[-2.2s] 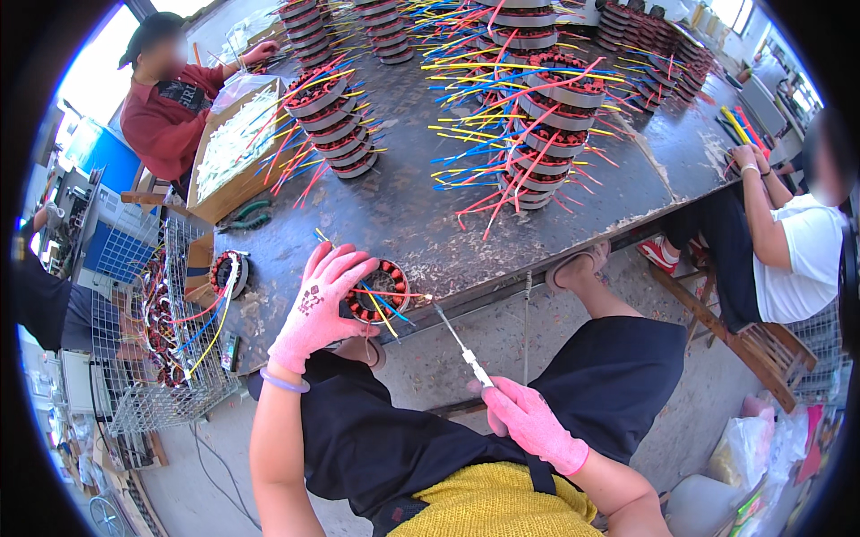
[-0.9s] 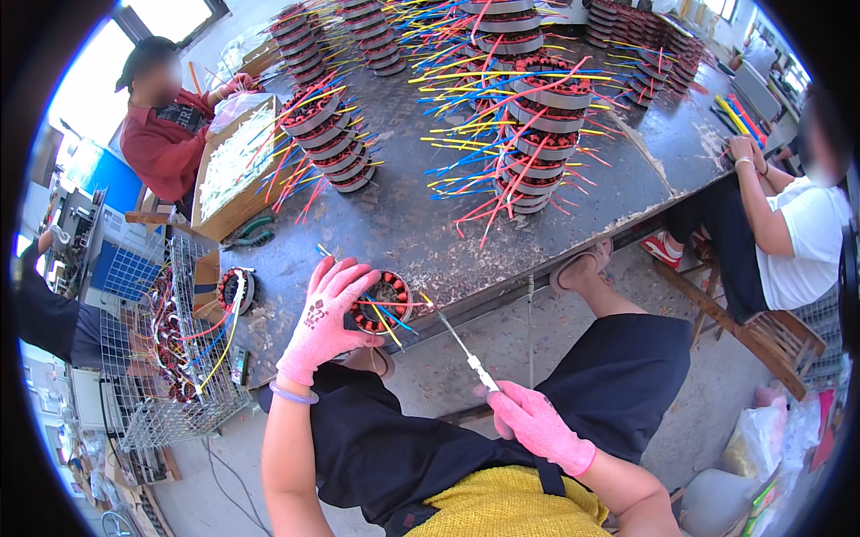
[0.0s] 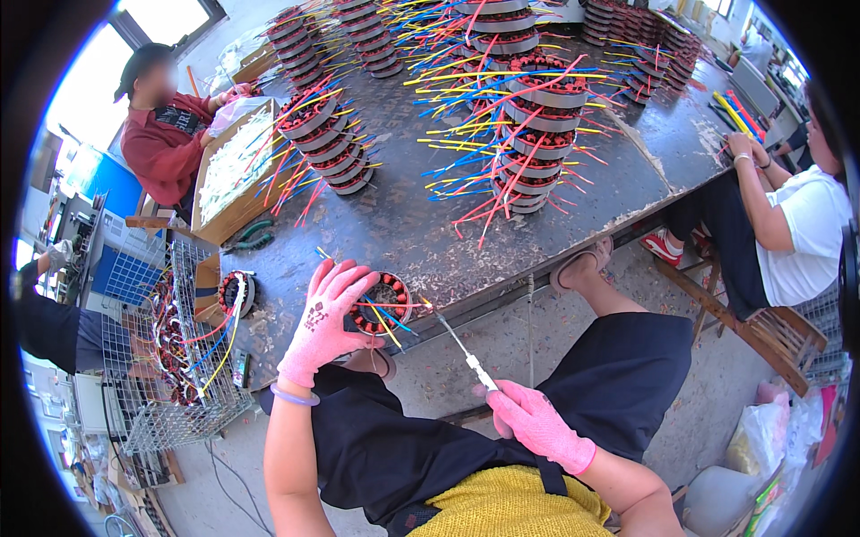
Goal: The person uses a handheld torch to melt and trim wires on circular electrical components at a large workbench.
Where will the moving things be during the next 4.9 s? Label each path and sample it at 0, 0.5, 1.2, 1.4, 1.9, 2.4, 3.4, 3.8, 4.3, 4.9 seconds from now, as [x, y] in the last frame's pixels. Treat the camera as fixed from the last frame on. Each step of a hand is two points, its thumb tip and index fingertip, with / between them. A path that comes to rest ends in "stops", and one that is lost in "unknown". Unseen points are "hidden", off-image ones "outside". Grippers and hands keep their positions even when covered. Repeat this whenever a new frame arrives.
handheld gas torch: [476, 367] [477, 366] [478, 365] [476, 365] [476, 364] [487, 362] [612, 332] [613, 329] [612, 326] [622, 316]
circular stator with colored wires: [380, 302] [381, 302] [380, 303] [380, 304] [382, 304] [385, 305] [362, 294] [354, 295] [351, 285] [257, 109]
right hand: [493, 396]/[475, 396] [493, 395]/[476, 395] [494, 394]/[478, 396] [492, 394]/[475, 395] [491, 392]/[473, 391] [501, 394]/[482, 391] [622, 364]/[593, 358] [626, 363]/[594, 356] [624, 358]/[593, 351] [631, 347]/[624, 380]

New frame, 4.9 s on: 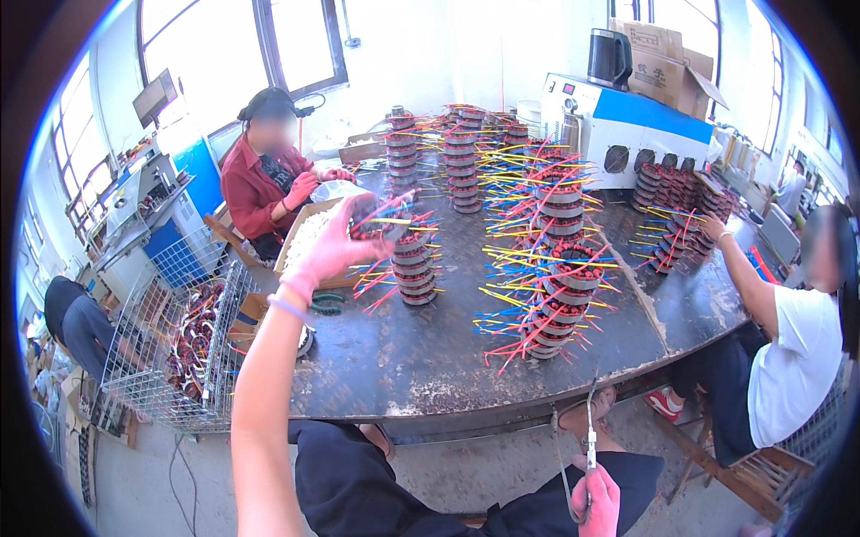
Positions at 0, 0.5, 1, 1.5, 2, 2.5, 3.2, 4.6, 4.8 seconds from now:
handheld gas torch: [591, 443] [597, 438] [595, 439] [596, 442] [603, 446] [602, 449] [544, 453] [482, 466] [479, 470]
circular stator with colored wires: [380, 224] [403, 220] stops
circular stator with colored wires: [575, 263] [575, 263] [575, 263] [575, 263] [575, 263] [566, 261] [424, 367] [414, 383] [414, 383]
left hand: [387, 253]/[377, 203] [412, 240]/[400, 196] [411, 253]/[403, 196] [397, 256]/[395, 195] [565, 297]/[573, 241] [576, 299]/[558, 233] [429, 406]/[424, 330] [442, 415]/[422, 353] [435, 416]/[418, 353]
right hand: [593, 467]/[584, 492] [597, 462]/[587, 485] [595, 462]/[585, 485] [594, 466]/[586, 490] [599, 472]/[586, 485] [597, 476]/[579, 462] [546, 484]/[528, 471] [487, 489]/[475, 487] [481, 493]/[470, 490]

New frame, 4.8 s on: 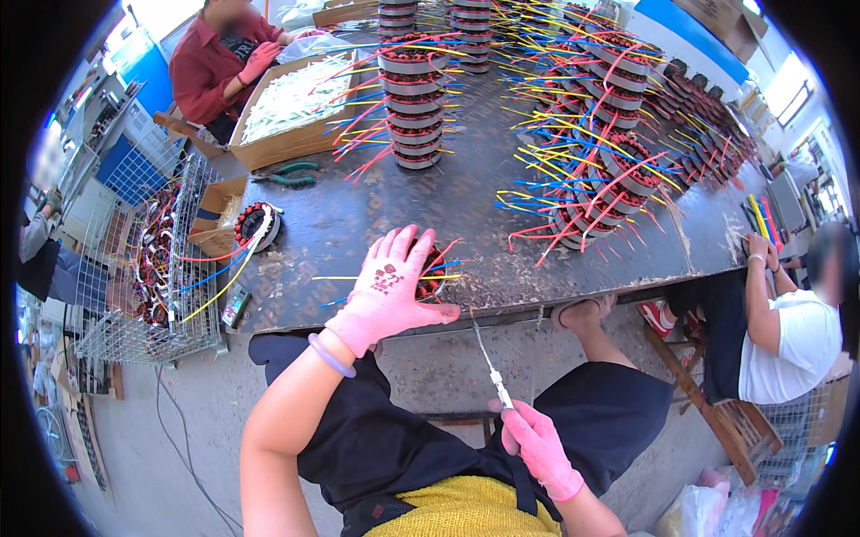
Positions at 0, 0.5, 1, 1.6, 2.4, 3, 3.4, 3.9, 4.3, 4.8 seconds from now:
handheld gas torch: [499, 384] [483, 384] stops
left hand: [446, 314]/[424, 231] [408, 311]/[417, 236] stops
right hand: [504, 414]/[487, 407] [494, 415]/[476, 409] stops

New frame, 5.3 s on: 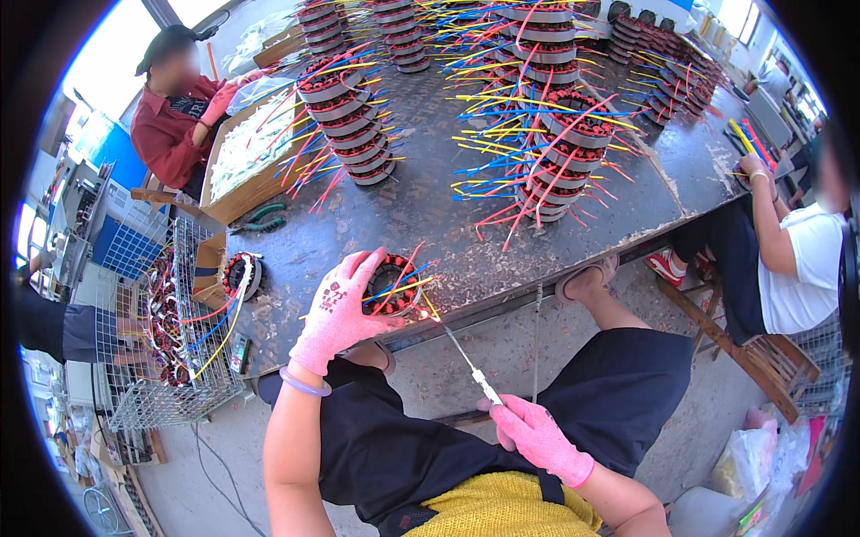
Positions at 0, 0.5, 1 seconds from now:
left hand: [396, 324]/[381, 249] [397, 323]/[382, 249] [395, 328]/[397, 257]

